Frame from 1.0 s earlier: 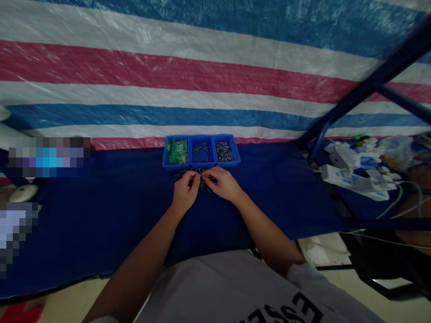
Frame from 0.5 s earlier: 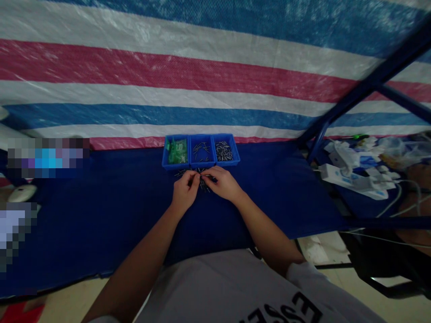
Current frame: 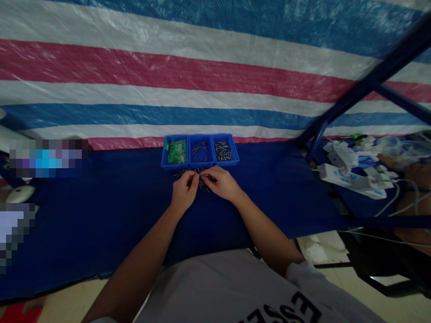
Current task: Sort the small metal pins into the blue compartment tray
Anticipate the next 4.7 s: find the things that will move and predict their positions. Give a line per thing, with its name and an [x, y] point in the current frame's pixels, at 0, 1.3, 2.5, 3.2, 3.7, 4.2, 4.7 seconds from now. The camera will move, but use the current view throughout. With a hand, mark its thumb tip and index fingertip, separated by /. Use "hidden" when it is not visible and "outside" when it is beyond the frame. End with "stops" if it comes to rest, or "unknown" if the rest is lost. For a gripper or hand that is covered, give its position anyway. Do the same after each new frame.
right hand: [204, 178]/[200, 177] [203, 174]/[202, 172] [204, 172]/[203, 170] [205, 169]/[205, 172] [206, 168]/[207, 174] [204, 171]/[205, 176] [203, 174]/[204, 178]

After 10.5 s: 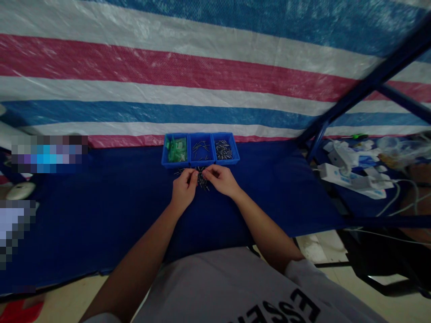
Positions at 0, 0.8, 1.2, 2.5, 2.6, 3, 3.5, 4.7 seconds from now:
left hand: [197, 173]/[198, 174] [198, 173]/[198, 181] [198, 174]/[196, 185] [198, 174]/[198, 174] [197, 174]/[198, 175] [195, 173]/[197, 176] [197, 174]/[196, 170] [197, 174]/[196, 174]
right hand: [203, 171]/[203, 176] [201, 175]/[199, 176] [200, 179]/[198, 178] [203, 170]/[205, 169] stops

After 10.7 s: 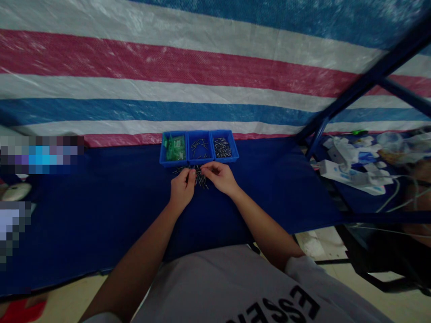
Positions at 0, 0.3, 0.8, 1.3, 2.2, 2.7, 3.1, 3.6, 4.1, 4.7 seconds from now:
left hand: [194, 171]/[195, 178] [195, 172]/[196, 172] [194, 172]/[195, 175] [196, 172]/[195, 170] [200, 176]/[200, 168] [197, 174]/[199, 170] [196, 174]/[200, 175] [198, 174]/[197, 170] stops

